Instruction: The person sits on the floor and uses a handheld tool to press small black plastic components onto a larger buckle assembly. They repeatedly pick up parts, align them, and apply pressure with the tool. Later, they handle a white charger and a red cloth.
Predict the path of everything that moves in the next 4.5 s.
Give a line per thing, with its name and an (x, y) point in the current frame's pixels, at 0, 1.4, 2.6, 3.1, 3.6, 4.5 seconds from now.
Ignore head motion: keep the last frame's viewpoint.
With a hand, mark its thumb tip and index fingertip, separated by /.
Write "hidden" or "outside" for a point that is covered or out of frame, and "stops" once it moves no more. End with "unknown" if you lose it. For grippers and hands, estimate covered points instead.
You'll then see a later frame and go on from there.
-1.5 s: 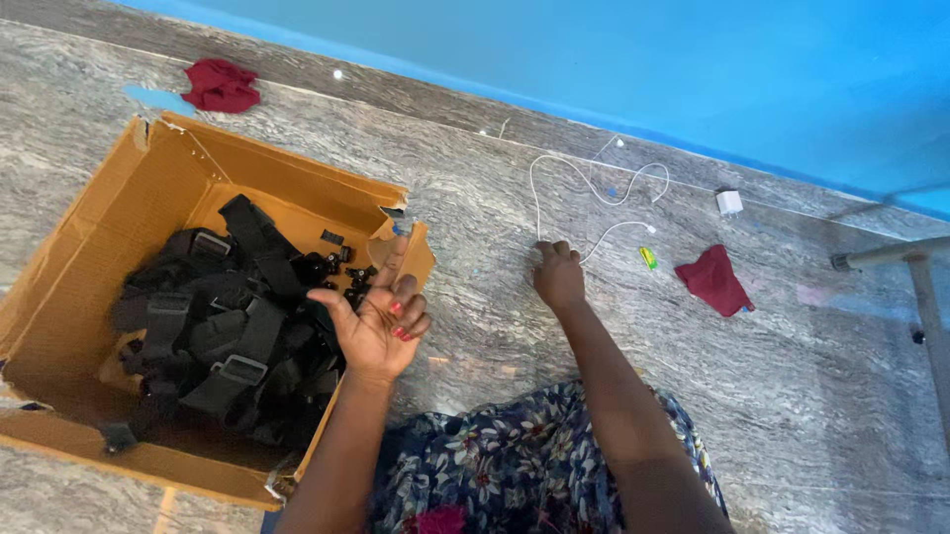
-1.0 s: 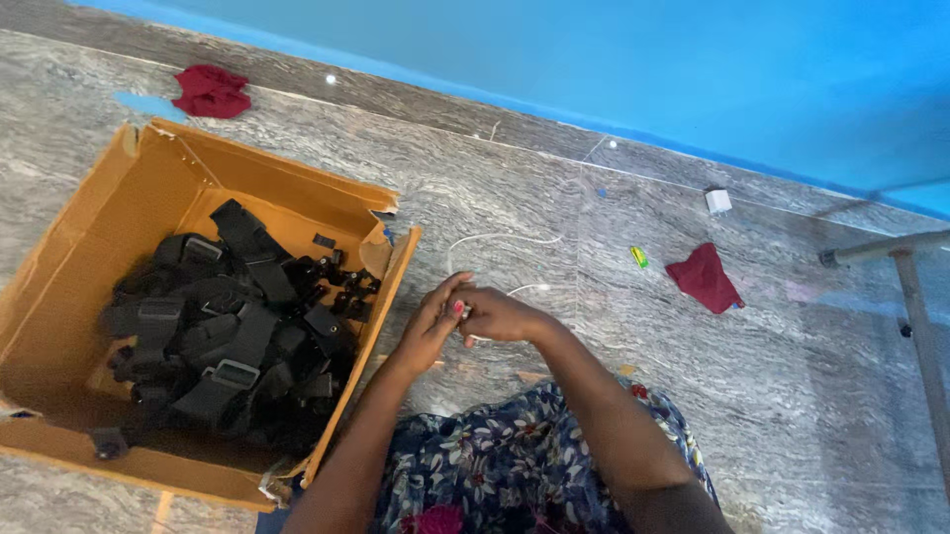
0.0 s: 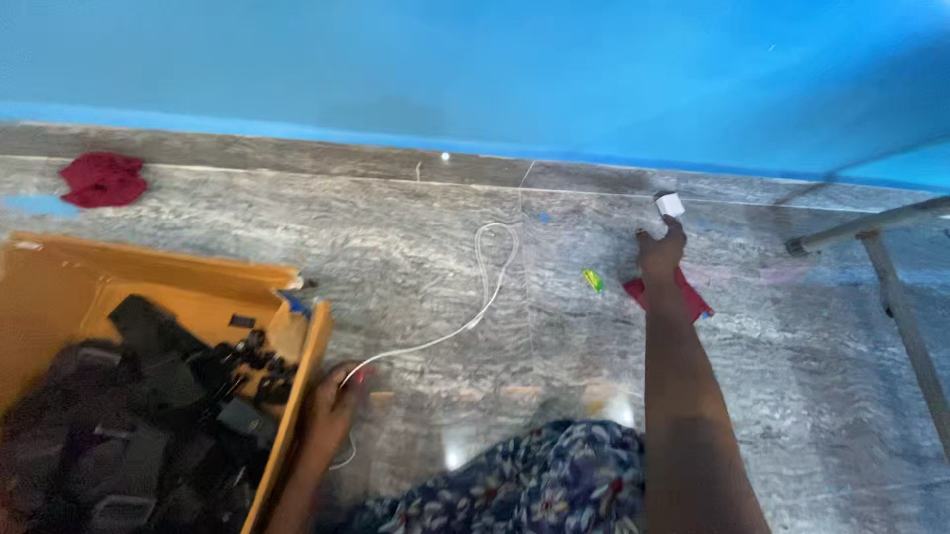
white charging cable: (472, 314) (437, 307) outside outside outside outside
white charger plug: (669, 205) (561, 398) outside outside outside outside
left hand: (360, 378)/(368, 369) (346, 435)/(335, 441) outside outside outside outside
right hand: (639, 220)/(669, 202) (518, 386)/(532, 331) outside outside outside outside

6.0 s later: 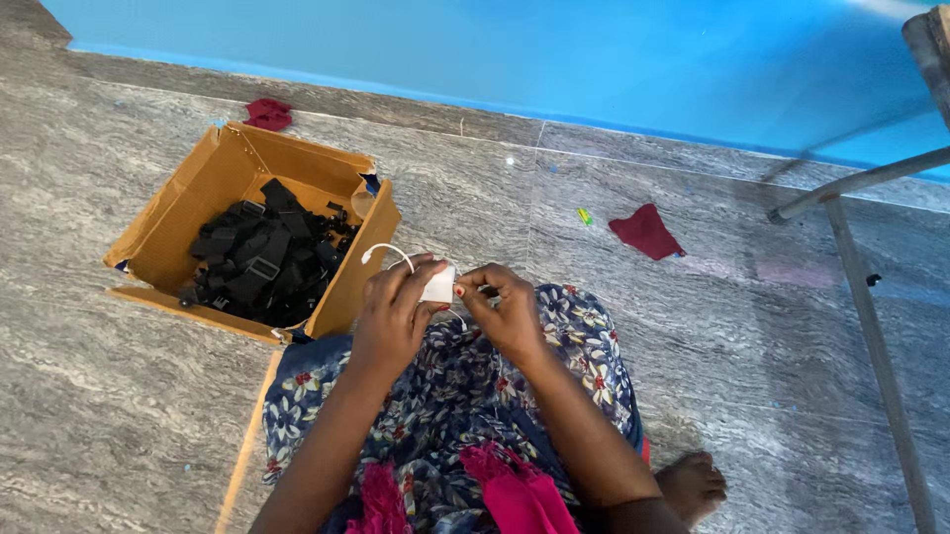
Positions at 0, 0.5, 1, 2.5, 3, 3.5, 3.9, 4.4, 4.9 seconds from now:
white charging cable: (389, 252) (389, 252) (426, 294) (433, 253) (432, 221) (440, 222) stops
white charger plug: (438, 285) (439, 286) (403, 275) (412, 239) (421, 252) (423, 262) (409, 255) (407, 250) (413, 259)
dark red cloth: (646, 233) (646, 233) (646, 233) (473, 254) (437, 259) (428, 285) (432, 271) (418, 263) (422, 270)
left hand: (434, 304)/(441, 264) (433, 303)/(443, 264) (411, 288)/(399, 254) (414, 249)/(407, 226) (420, 267)/(423, 237) (414, 277)/(426, 248) (414, 266)/(415, 242) (412, 261)/(412, 236) (415, 271)/(423, 242)
right hand: (460, 291)/(461, 283) (458, 291)/(466, 282) (511, 264)/(512, 265) (496, 240)/(505, 242) (446, 252)/(443, 247) (438, 271)/(442, 265) (444, 260)/(447, 250) (428, 265)/(425, 244) (425, 262)/(426, 246)

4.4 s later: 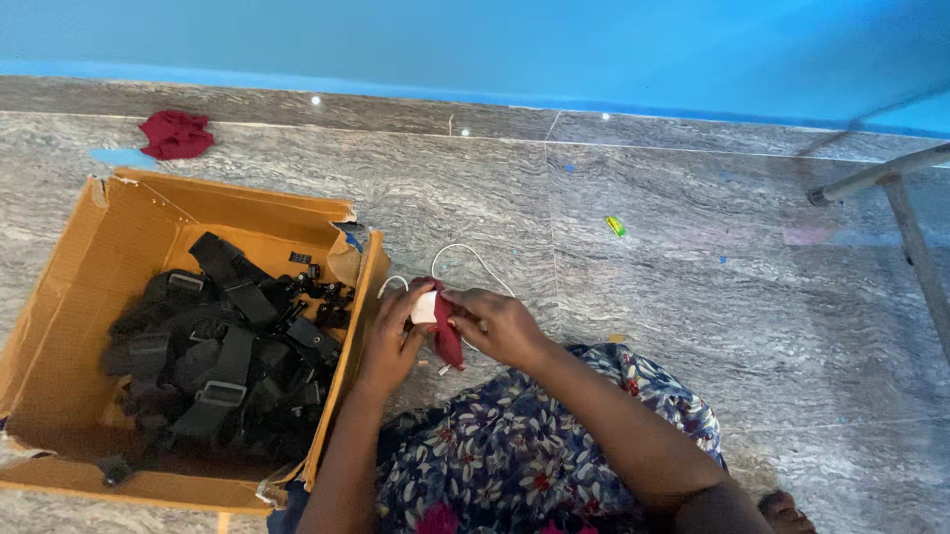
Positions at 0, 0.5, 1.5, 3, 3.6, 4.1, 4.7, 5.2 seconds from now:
white charging cable: (456, 255) (457, 254) (449, 292) (448, 298) (453, 292) (467, 284) (453, 264) (456, 263)
white charger plug: (425, 307) (433, 315) (410, 295) (387, 307) (404, 304) (396, 291) (410, 288) (434, 309)
dark red cloth: (445, 326) (454, 336) (517, 247) stops
left hand: (435, 321)/(428, 286) (437, 331)/(442, 291) (379, 293)/(429, 296) (365, 294)/(402, 318) (380, 297)/(419, 296) (371, 292)/(409, 286) (394, 294)/(401, 276) (436, 333)/(432, 302)
right hand: (456, 323)/(448, 296) (454, 322)/(453, 302) (458, 314)/(442, 281) (476, 281)/(446, 283) (482, 271)/(473, 260) (456, 355)/(438, 330) (457, 291)/(455, 290) (463, 288)/(455, 289)

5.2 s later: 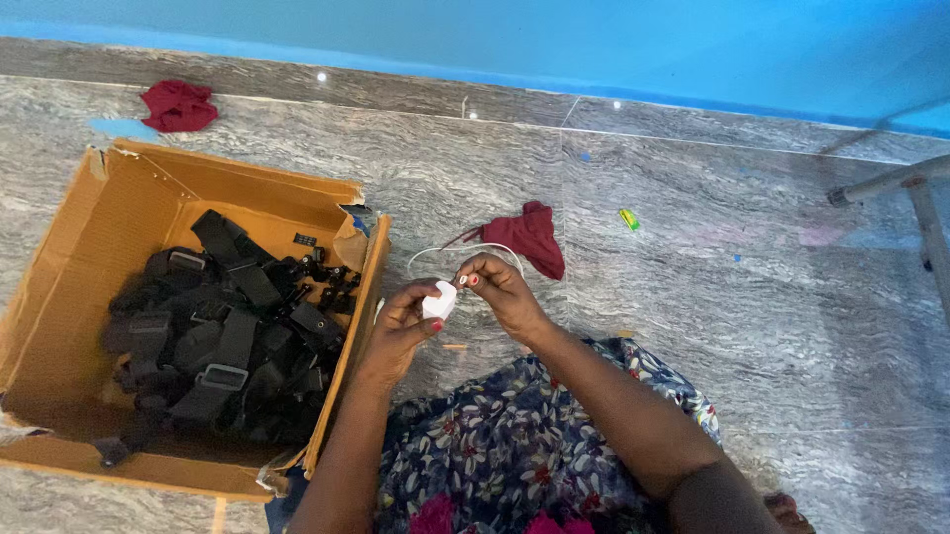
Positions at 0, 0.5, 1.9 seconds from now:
left hand: (442, 324)/(438, 293) (436, 314)/(434, 286) (439, 304)/(439, 290)
right hand: (469, 278)/(461, 279) (466, 286)/(457, 285) (462, 298)/(457, 288)

